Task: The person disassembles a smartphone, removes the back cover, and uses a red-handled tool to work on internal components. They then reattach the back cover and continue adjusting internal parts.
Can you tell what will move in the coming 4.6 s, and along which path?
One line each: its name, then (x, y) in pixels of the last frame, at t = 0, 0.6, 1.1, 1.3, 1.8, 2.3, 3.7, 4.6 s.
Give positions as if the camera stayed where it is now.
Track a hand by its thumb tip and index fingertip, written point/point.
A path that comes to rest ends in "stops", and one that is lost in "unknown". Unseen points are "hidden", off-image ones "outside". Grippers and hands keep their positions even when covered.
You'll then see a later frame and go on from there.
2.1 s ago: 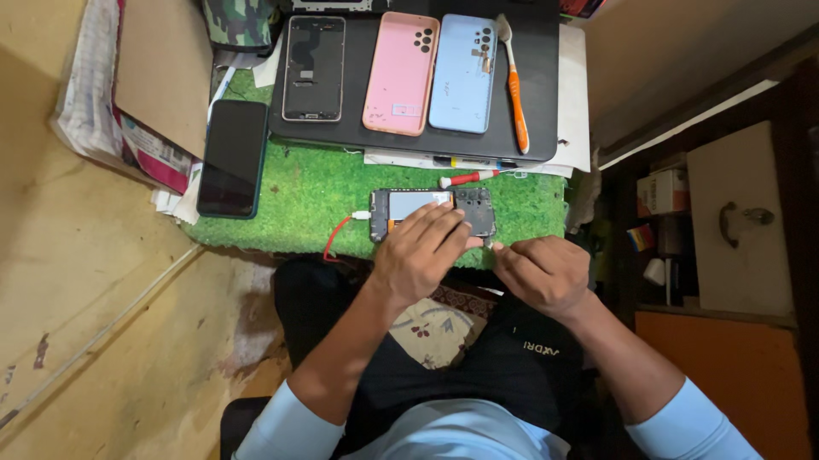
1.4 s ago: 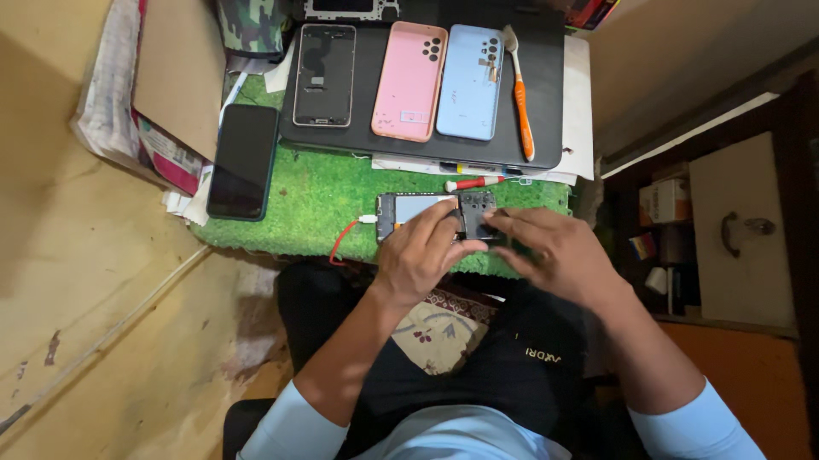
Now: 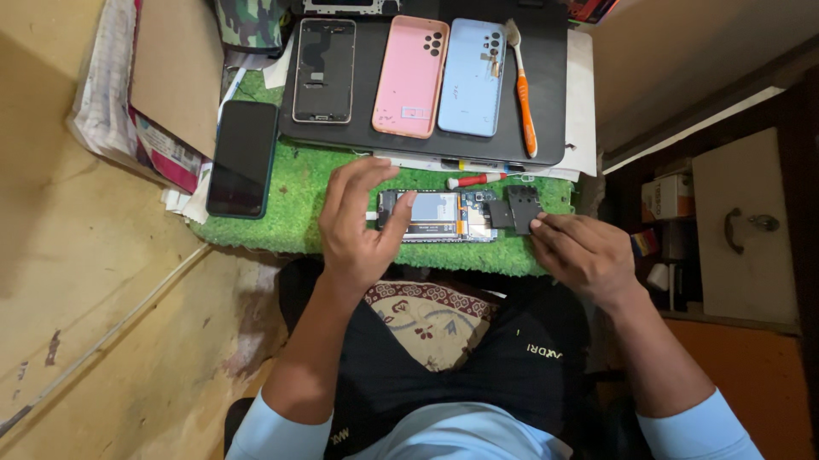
light blue phone back cover: (471, 77) (471, 77) (471, 77) (471, 77) (471, 77) (581, 133) (545, 285) (501, 268)
black motherboard cover plate: (518, 211) (548, 229) (557, 227) (565, 230) (560, 249) stops
left hand: (412, 196)/(393, 173) (452, 218)/(443, 202) (459, 224)/(449, 209) (489, 222)/(481, 209) (567, 238)/(568, 233) (583, 186)/(587, 183) (476, 268)/(476, 269) (438, 289)/(448, 273)
right hand: (534, 237)/(537, 225) (571, 259)/(575, 247) (583, 258)/(589, 252) (600, 269)/(605, 258) (630, 275)/(616, 264) (663, 252)/(652, 242) (594, 297)/(590, 257) (582, 331)/(570, 315)

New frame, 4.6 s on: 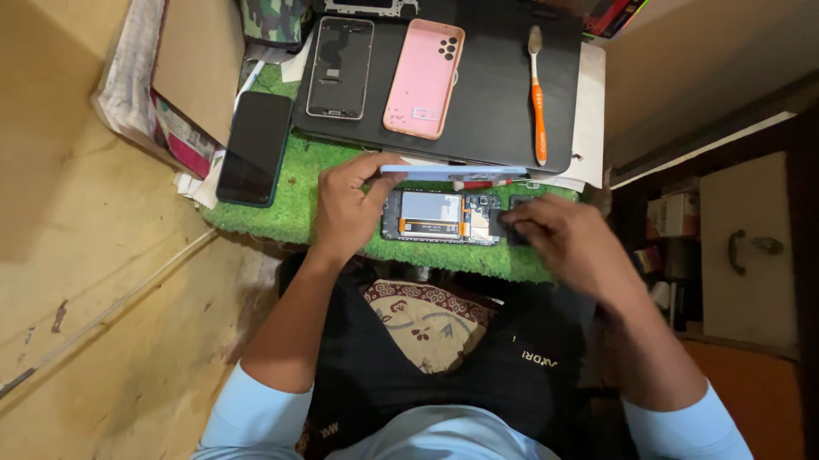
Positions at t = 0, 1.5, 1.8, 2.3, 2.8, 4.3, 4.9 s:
light blue phone back cover: (453, 170) (356, 198) (314, 216) (213, 254) (146, 271) (158, 266) (23, 352)
left hand: (391, 176)/(401, 161) (297, 203)/(301, 183) (258, 220)/(260, 200) (168, 253)/(176, 230) (112, 265)/(119, 241) (120, 264)/(98, 238) (4, 328)/outside
right hand: (521, 226)/(512, 213) (410, 234)/(413, 222) (374, 252)/(378, 238) (305, 294)/(299, 275) (268, 342)/(242, 292) (323, 304)/(317, 283) (294, 357)/(290, 336)

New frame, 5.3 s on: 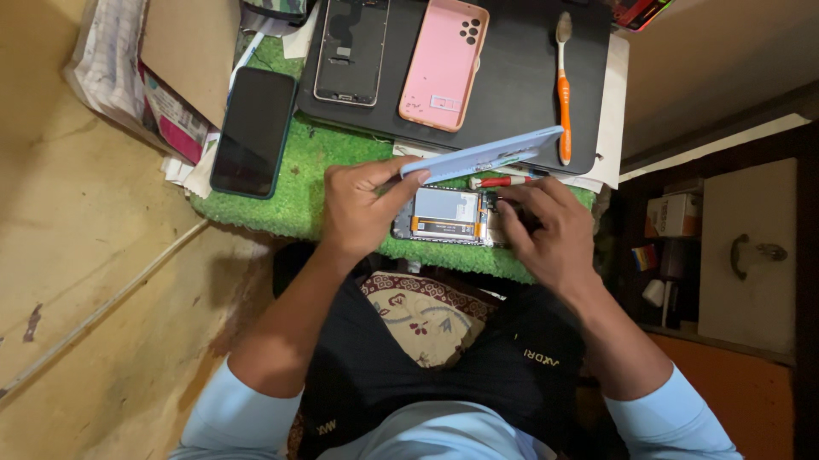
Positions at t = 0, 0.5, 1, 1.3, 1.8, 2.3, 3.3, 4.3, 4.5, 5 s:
light blue phone back cover: (482, 155) (475, 167) (453, 160) (445, 163) (468, 160) (483, 127) (488, 121) (493, 122) (484, 111) (480, 114)
left hand: (422, 175)/(424, 156) (416, 186)/(418, 166) (399, 170)/(406, 155) (388, 172)/(392, 156) (412, 164)/(423, 152) (439, 129)/(448, 116) (436, 124)/(448, 109) (444, 128)/(449, 114) (446, 114)/(446, 92) (447, 106)/(447, 80)
right hand: (499, 208)/(504, 194) (480, 205)/(486, 198) (463, 196)/(466, 179) (469, 205)/(471, 183) (495, 191)/(499, 174) (511, 153)/(512, 143) (499, 156)/(498, 137) (509, 166)/(505, 147) (531, 149)/(531, 140) (509, 192)/(528, 139)

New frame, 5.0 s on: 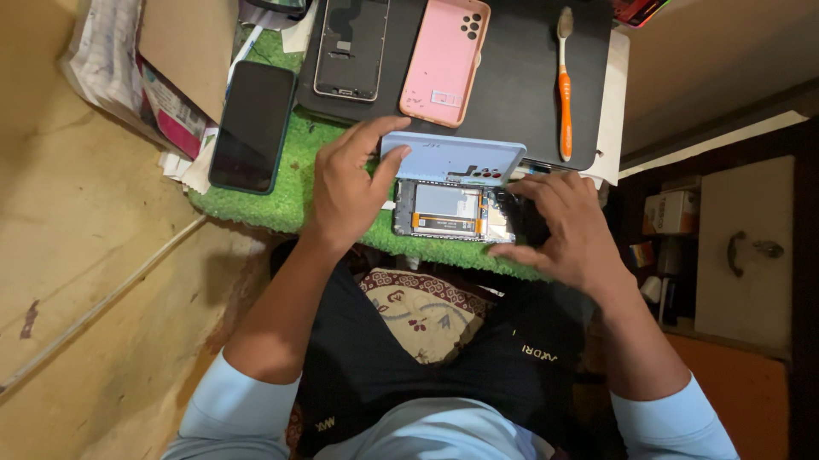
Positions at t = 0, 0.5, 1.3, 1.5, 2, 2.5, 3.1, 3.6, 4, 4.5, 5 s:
small metal pry blade with blue end: hidden hidden hidden hidden hidden hidden (536, 206) (542, 199) (547, 195) (539, 161) (532, 128)
left hand: (406, 150)/(404, 118) (402, 148)/(400, 114) (395, 155)/(403, 140) (400, 159)/(405, 142) (405, 156)/(408, 133) (396, 148)/(384, 111) (465, 189)/(459, 171) (472, 200)/(469, 189) (480, 214)/(481, 201) stops
right hand: (492, 255)/(515, 189) (498, 250)/(520, 190) (490, 243)/(518, 179) (491, 243)/(513, 181) (486, 245)/(505, 186) (499, 252)/(515, 174) (546, 237)/(557, 173) (539, 210)/(537, 191) (561, 195)/(571, 186) (577, 203)/(575, 196) (567, 156)/(581, 148)

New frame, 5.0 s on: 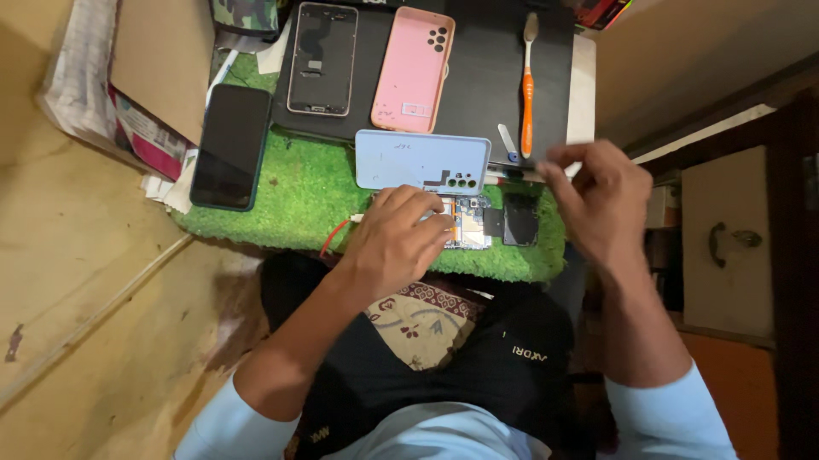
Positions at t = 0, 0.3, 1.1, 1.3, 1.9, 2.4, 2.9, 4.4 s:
black motherboard cover plate: (517, 220) (517, 220) (517, 214) (502, 211) (489, 218) (468, 216) stops
left hand: (448, 238)/(448, 222) (452, 249)/(449, 216) (452, 245)/(451, 197) (450, 245)/(450, 194) (449, 241)/(446, 184) (446, 244)/(446, 182) (445, 242)/(444, 181) (449, 245)/(451, 190)
right hand: (535, 169)/(550, 160) (512, 262)/(523, 187) (518, 246)/(534, 188) (502, 244)/(514, 181) (492, 249)/(498, 187) (473, 248)/(476, 187) (473, 246)/(483, 170) (474, 248)/(500, 163)

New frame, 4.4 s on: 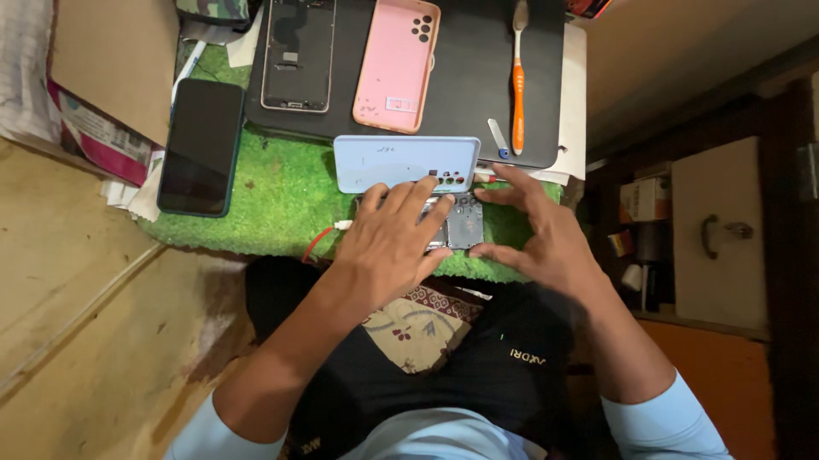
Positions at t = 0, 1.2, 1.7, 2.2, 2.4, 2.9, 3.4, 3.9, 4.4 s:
left hand: (445, 255)/(446, 196) (445, 261)/(446, 202) (449, 266)/(452, 207) (456, 257)/(452, 209) (455, 256)/(451, 209) (460, 264)/(448, 207) (457, 261)/(457, 206) (459, 258)/(457, 204) (315, 89)/(286, 50)
right hand: (472, 258)/(499, 166) (470, 260)/(475, 197) (476, 265)/(479, 200) (483, 262)/(478, 199) (491, 267)/(490, 190) (479, 276)/(486, 199) (482, 271)/(488, 200) (482, 264)/(487, 202) (509, 233)/(516, 201)

